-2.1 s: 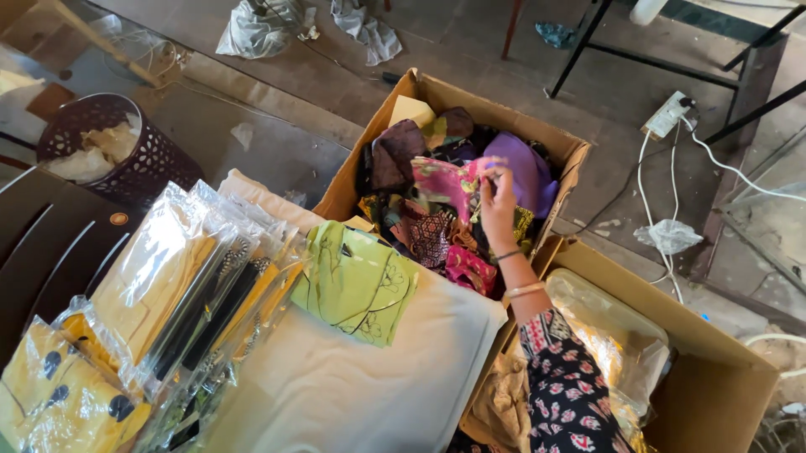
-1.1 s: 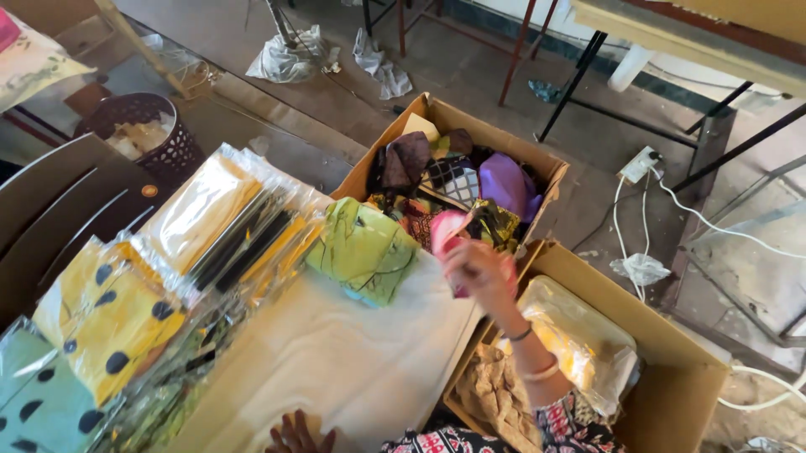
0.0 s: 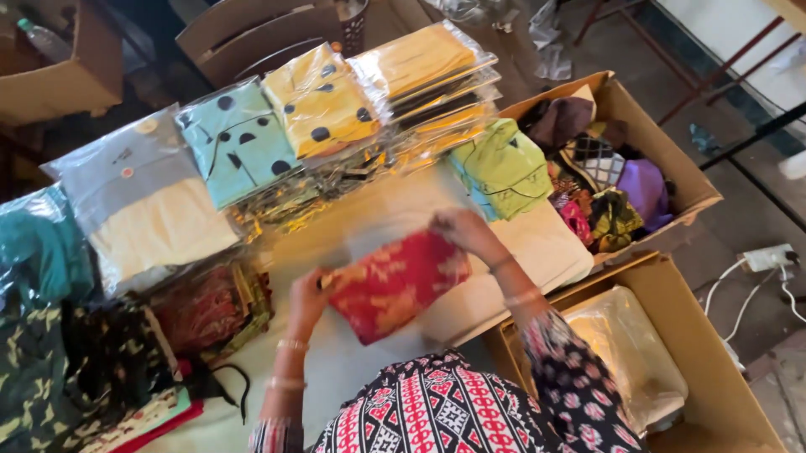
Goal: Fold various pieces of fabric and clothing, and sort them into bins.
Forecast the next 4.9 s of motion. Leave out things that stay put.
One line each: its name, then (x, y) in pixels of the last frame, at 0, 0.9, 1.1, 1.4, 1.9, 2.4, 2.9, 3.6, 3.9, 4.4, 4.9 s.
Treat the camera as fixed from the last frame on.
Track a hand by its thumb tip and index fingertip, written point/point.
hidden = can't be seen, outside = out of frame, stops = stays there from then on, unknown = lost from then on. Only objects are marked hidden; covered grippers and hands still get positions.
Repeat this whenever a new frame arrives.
left hand: (338, 279)/(330, 272) (369, 348)/(367, 331) (378, 366)/(375, 348) (374, 374)/(378, 358) (352, 338)/(351, 337) (355, 328)/(347, 321) (395, 340)/(382, 309) (340, 288)/(327, 262) (338, 287)/(339, 285) (354, 321)/(350, 312) (389, 321)/(376, 290)
right hand: (436, 229)/(433, 227) (452, 293)/(453, 277) (456, 308)/(456, 294) (463, 297)/(459, 289) (453, 274)/(457, 270) (455, 271)/(454, 261) (414, 317)/(409, 284) (424, 247)/(415, 230) (419, 242)/(414, 237) (442, 267)/(437, 262) (408, 286)/(404, 260)

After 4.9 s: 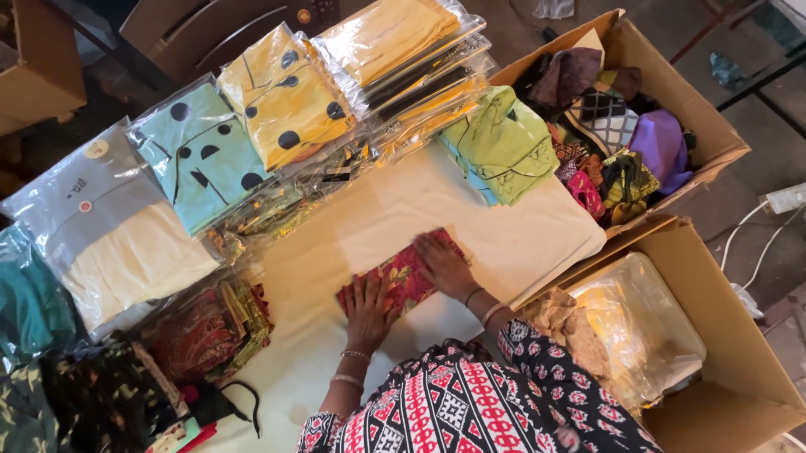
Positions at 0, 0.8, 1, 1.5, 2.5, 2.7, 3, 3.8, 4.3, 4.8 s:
red floral cloth: (403, 279) (409, 280) (414, 286) (421, 285) (417, 288) (422, 288) (426, 285) (403, 273) (401, 284) (402, 304)
left hand: (401, 309)/(384, 278) (364, 301)/(358, 290) (364, 311)/(364, 304) (380, 331)/(379, 316) (382, 320)/(381, 307) (394, 315)/(384, 292) (416, 303)/(411, 286) (404, 279)/(403, 266) (401, 301)/(381, 273) (399, 330)/(393, 301)
right hand: (417, 271)/(411, 244) (443, 242)/(435, 233) (457, 247)/(452, 244) (471, 258)/(462, 257) (452, 266)/(468, 233) (456, 265)/(459, 250) (447, 255)/(452, 244) (427, 263)/(410, 258) (409, 292)/(414, 263) (405, 272)/(405, 255)

